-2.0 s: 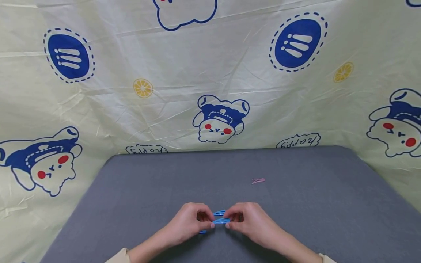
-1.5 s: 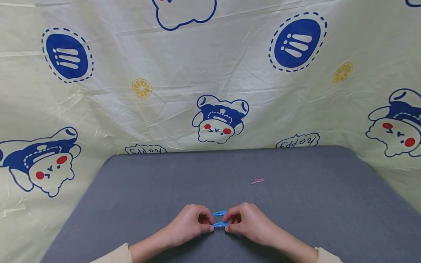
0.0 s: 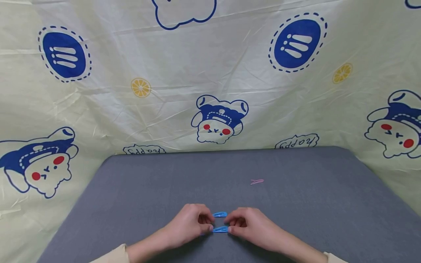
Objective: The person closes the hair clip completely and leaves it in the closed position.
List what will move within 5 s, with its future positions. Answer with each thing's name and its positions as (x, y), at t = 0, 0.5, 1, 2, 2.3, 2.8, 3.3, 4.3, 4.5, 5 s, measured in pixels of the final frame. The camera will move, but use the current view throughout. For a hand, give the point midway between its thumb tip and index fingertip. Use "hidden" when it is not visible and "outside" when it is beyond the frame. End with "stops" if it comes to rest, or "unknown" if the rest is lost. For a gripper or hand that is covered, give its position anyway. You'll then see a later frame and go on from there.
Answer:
pink snap hair clip: (257, 181) (257, 181) (257, 181) (258, 181) (257, 181) (258, 182) (258, 182) (250, 180) (249, 180) (245, 182)
left hand: (221, 224) (222, 202) (225, 192) (250, 182) (253, 181) (253, 182) (251, 183) (240, 183) (238, 182) (234, 184)
right hand: (233, 224) (242, 210) (257, 195) (267, 178) (265, 179) (266, 181) (267, 180) (260, 180) (258, 180) (256, 183)

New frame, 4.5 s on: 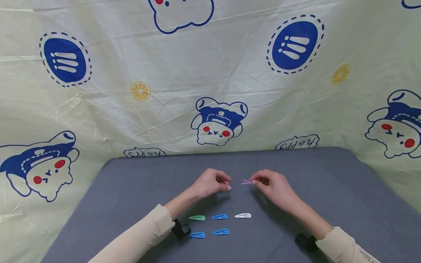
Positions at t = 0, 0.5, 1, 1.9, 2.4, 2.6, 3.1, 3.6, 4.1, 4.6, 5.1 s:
pink snap hair clip: (249, 182) (245, 184) (240, 192) (232, 201) (230, 203) (229, 201) (231, 204) (231, 203) (232, 202) (233, 205) (234, 209)
left hand: (238, 183) (234, 185) (232, 192) (231, 200) (235, 204) (234, 202) (235, 204) (236, 203) (235, 202) (236, 204) (236, 208)
right hand: (258, 181) (255, 184) (251, 191) (244, 200) (242, 204) (241, 202) (242, 202) (242, 198) (242, 198) (242, 205) (243, 208)

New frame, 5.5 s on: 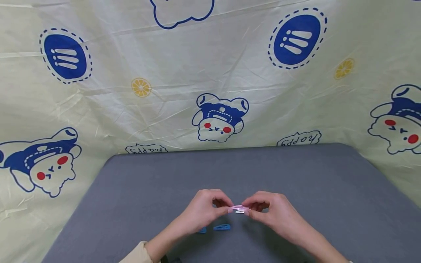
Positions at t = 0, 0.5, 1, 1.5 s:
pink snap hair clip: (239, 208) (244, 214) (246, 218) (245, 219)
left hand: (240, 208) (245, 214) (246, 219) (246, 220)
right hand: (250, 209) (254, 213) (256, 217) (255, 219)

